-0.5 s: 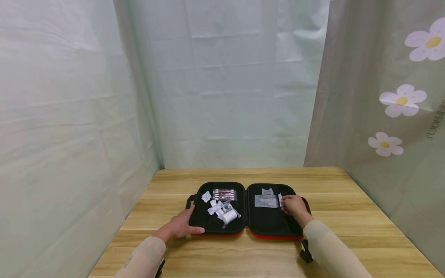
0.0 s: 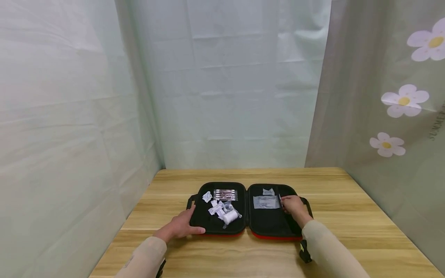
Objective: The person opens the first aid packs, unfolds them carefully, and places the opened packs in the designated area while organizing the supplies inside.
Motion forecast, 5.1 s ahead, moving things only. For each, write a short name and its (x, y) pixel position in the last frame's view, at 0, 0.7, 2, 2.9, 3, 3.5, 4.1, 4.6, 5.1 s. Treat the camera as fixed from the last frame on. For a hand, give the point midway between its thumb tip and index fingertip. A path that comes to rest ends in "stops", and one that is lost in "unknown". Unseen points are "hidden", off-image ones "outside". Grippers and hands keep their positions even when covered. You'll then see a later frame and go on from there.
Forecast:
right hand: (275, 202) (275, 200) (249, 194) (220, 204) (218, 204) (207, 209) (201, 214) stops

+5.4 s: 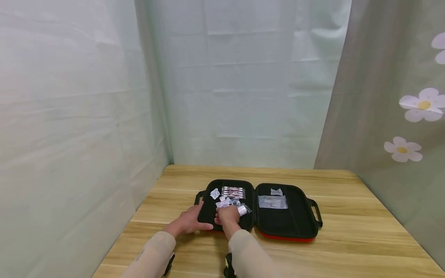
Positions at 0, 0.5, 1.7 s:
white wrapped adhesive bandage strip: (223, 204) (224, 203) (230, 195)

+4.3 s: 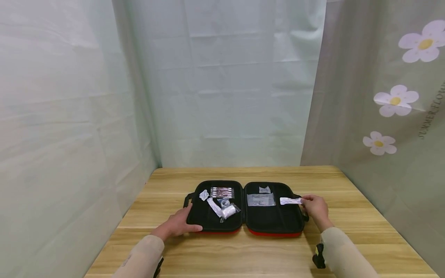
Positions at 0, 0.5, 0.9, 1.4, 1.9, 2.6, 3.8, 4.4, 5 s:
white wrapped adhesive bandage strip: (291, 201) (290, 204) (289, 205) (283, 208) (277, 209) (267, 208) stops
right hand: (296, 202) (294, 204) (291, 204) (287, 207) (283, 209) (274, 205) (275, 201) (272, 198) (264, 197)

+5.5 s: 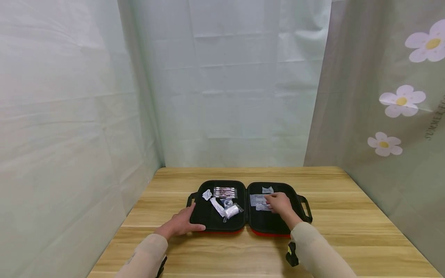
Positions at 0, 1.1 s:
right hand: (260, 198) (236, 199)

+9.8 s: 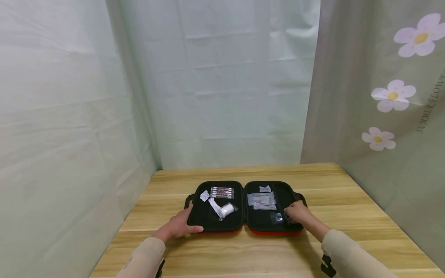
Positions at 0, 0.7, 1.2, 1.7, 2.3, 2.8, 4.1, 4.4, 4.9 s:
small tape roll in clear wrapper: (278, 219) (268, 218) stops
right hand: (278, 214) (274, 209) (280, 204) (283, 206) (285, 213) (286, 216) stops

